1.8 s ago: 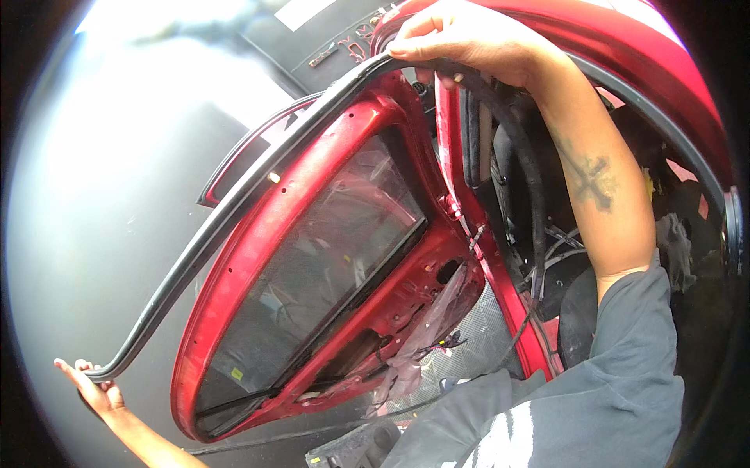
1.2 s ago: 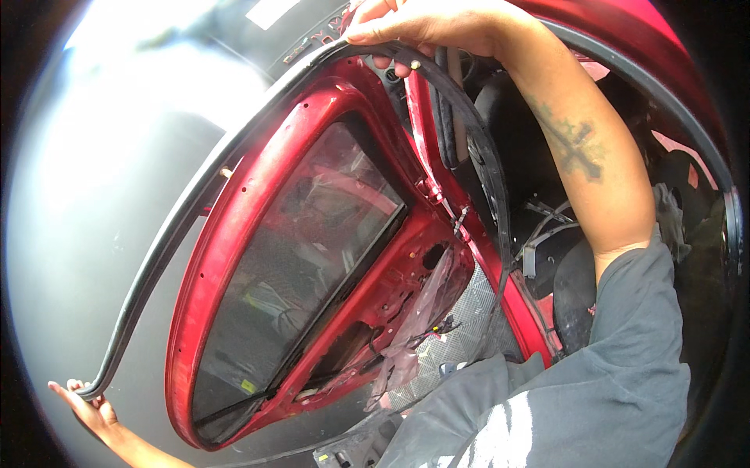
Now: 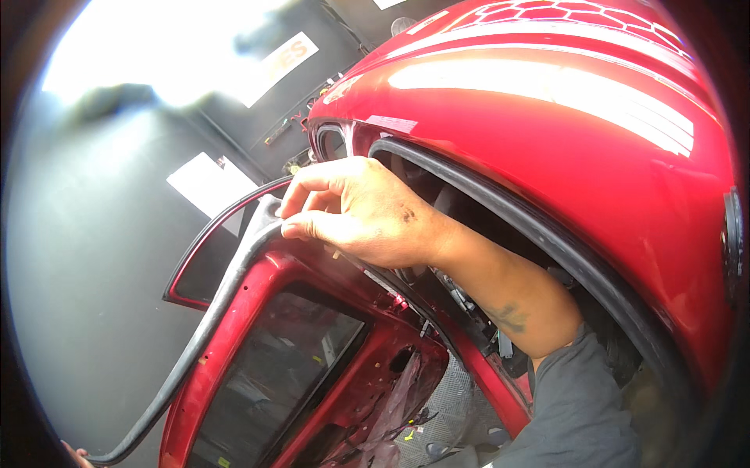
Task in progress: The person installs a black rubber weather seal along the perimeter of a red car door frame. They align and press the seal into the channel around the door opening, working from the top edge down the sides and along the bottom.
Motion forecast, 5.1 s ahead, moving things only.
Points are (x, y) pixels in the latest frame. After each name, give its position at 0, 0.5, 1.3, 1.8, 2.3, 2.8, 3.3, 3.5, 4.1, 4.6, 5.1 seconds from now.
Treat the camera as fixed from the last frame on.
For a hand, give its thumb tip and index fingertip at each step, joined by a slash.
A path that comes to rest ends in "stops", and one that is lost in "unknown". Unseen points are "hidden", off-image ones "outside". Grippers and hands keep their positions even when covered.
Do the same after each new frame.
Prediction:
black rubber weather seal: (217, 310) (216, 322) (305, 400) (306, 391) (225, 334) (210, 361) (214, 357) (219, 346) (226, 325) (231, 332) (234, 329)
right hand: (292, 232)/(289, 223) (307, 242)/(292, 199) (335, 316)/(343, 300) (351, 300)/(346, 277) (321, 214)/(315, 204) (304, 232)/(302, 220) (304, 227)/(304, 215) (297, 226)/(289, 215) (331, 273)/(330, 252) (323, 277)/(325, 264) (324, 277)/(326, 265)

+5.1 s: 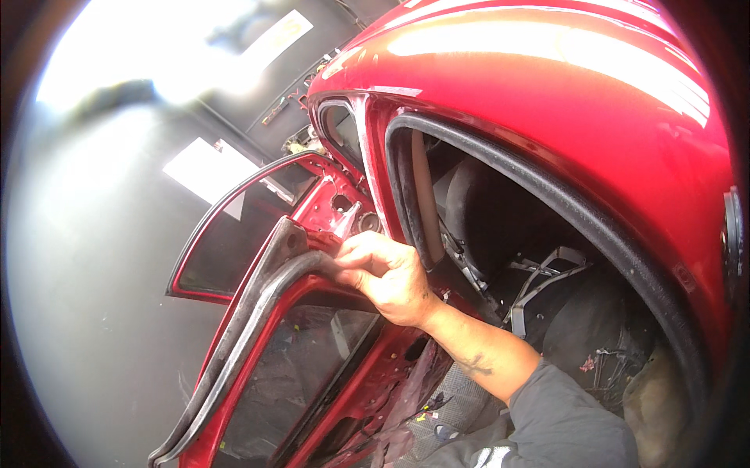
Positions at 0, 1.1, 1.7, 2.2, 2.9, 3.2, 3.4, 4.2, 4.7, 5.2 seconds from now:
black rubber weather seal: (240, 333) (258, 325) (232, 391) (291, 399) (288, 376) (358, 337) (372, 331) (322, 401) (285, 391) (219, 433)
right hand: (336, 279)/(337, 266) (430, 360)/(427, 331) (267, 418)/(246, 424) (493, 448)/(500, 432) (586, 360)/(588, 356) (587, 357)/(587, 351) (582, 350)/(582, 344) (298, 463)/(304, 458) (291, 459)/(310, 445) (381, 396)/(372, 377)

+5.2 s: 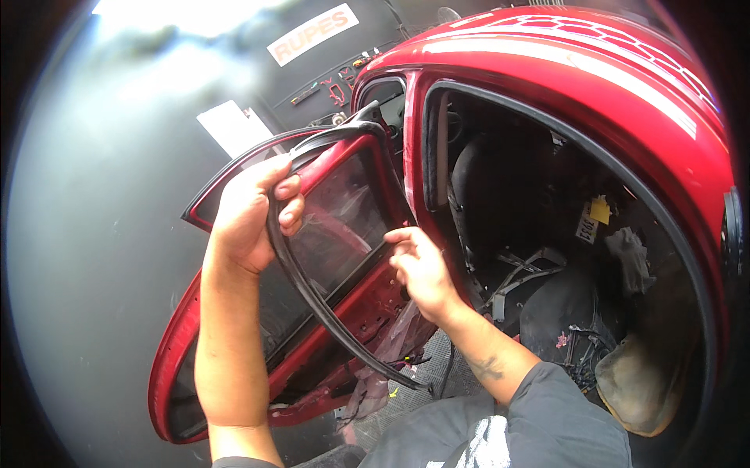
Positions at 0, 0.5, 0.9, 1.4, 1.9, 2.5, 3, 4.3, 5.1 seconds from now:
black rubber weather seal: (277, 216) (247, 183) (248, 159) (259, 161) (258, 167) (259, 195) (271, 217) (282, 222) (286, 257)
small plastic retaining clip: hidden (424, 239) (431, 210) (399, 173) (384, 129) (360, 134) (361, 129) hidden hidden
left hand: (283, 153)/(281, 171) (313, 108)/(297, 112) (327, 104)/(316, 100) (329, 113)/(321, 119) (329, 121)/(320, 117) (328, 135)/(323, 127) (340, 142)/(334, 132) (346, 137)/(339, 137) (314, 154)/(319, 139)
right hand: (394, 259)/(390, 241) (433, 239)/(428, 237) (435, 211)/(430, 202) (408, 168)/(410, 160) (390, 133)/(388, 126) (365, 135)/(362, 130) (364, 133)/(364, 128) (360, 129)/(370, 130) (370, 127)/(364, 119)

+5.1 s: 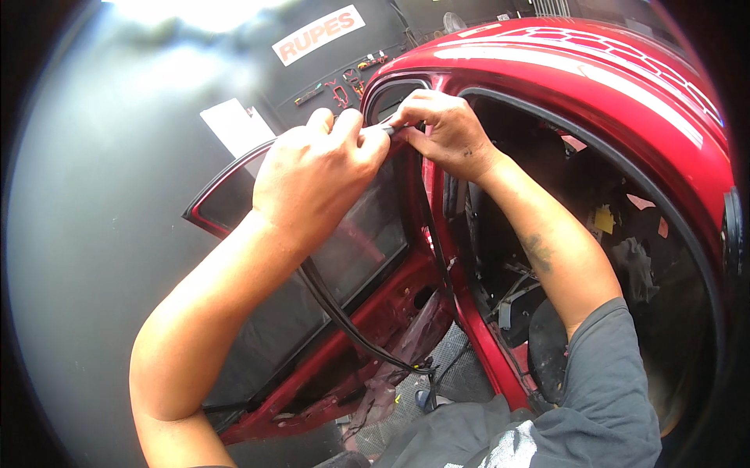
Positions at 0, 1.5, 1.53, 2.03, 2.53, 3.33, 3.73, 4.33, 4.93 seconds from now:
black rubber weather seal: (311, 269) (301, 289) (300, 287) (316, 182) (252, 239) (196, 292) (200, 263) (216, 279) (202, 310)
left hand: (350, 157)/(357, 141) (333, 198)/(352, 174) (331, 195)/(348, 171) (283, 208)/(313, 138) (249, 279)/(253, 262) (160, 347)/(156, 340) (141, 333)/(133, 327) (167, 356)/(158, 345) (182, 359)/(168, 343)
right hand: (403, 132)/(398, 122) (412, 136)/(392, 131) (415, 129)/(393, 124) (396, 147)/(379, 125) (360, 159)/(343, 148) (359, 167)/(343, 156) (355, 166)/(343, 156) (364, 163)/(341, 161) (351, 185)/(327, 164)

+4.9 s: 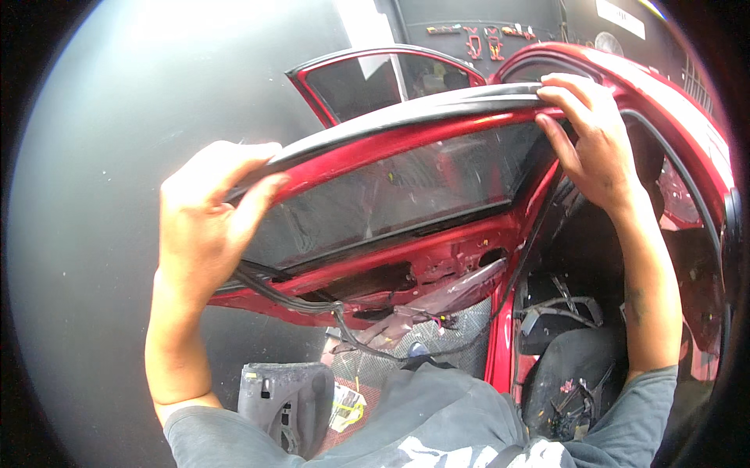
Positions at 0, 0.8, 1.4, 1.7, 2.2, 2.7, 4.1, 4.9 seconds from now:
black rubber weather seal: (346, 132) (324, 203) (335, 207) (348, 160) (329, 175) (319, 143) (327, 146) (535, 247)
left hand: (276, 179)/(270, 150) (181, 301)/(181, 292) (155, 324)/(153, 314) (156, 293)/(161, 280) (147, 286)/(154, 276) (171, 282)/(171, 273) (177, 284)/(176, 281) (177, 313)/(165, 310)
right hand: (552, 117)/(546, 85) (484, 109)/(467, 93) (542, 92)/(531, 74) (544, 95)/(526, 63) (239, 255)/(199, 244) (206, 211)/(187, 204) (214, 232)/(195, 226) (414, 406)/(420, 382)

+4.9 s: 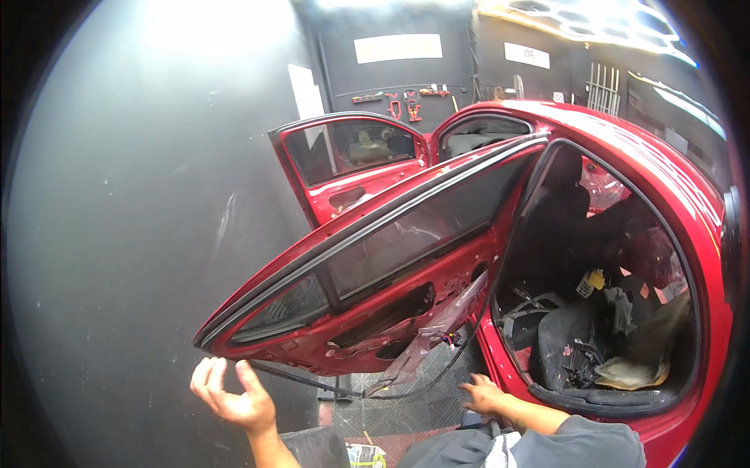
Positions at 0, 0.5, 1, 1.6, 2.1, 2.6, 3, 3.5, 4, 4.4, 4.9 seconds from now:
black rubber weather seal: (369, 222) (369, 222) (369, 222) (369, 222) (369, 222) (369, 222) (430, 180) (427, 158) (439, 146) (440, 145) (449, 146)
small plastic retaining clip: hidden hidden hidden hidden (564, 364) (550, 341) (533, 317) (501, 274) (526, 199) (509, 153) (510, 150)
left hand: (236, 363)/(222, 359) (418, 369)/(420, 358) (396, 449)/(394, 447) (421, 416)/(418, 415) (422, 420)/(419, 419) (494, 294)/(497, 285) (473, 182)/(482, 150) (476, 143)/(465, 153) (472, 136)/(468, 143) (461, 134)/(455, 133) (467, 142)/(460, 135)
right hand: (466, 407)/(462, 386) (526, 396)/(526, 395) (571, 369)/(570, 367) (567, 368)/(569, 368) (563, 365)/(564, 362) (558, 350)/(558, 350) (510, 300)/(510, 300) (502, 274)/(501, 274) (529, 201)/(530, 193) (513, 158)/(512, 152) (512, 155)/(512, 149)

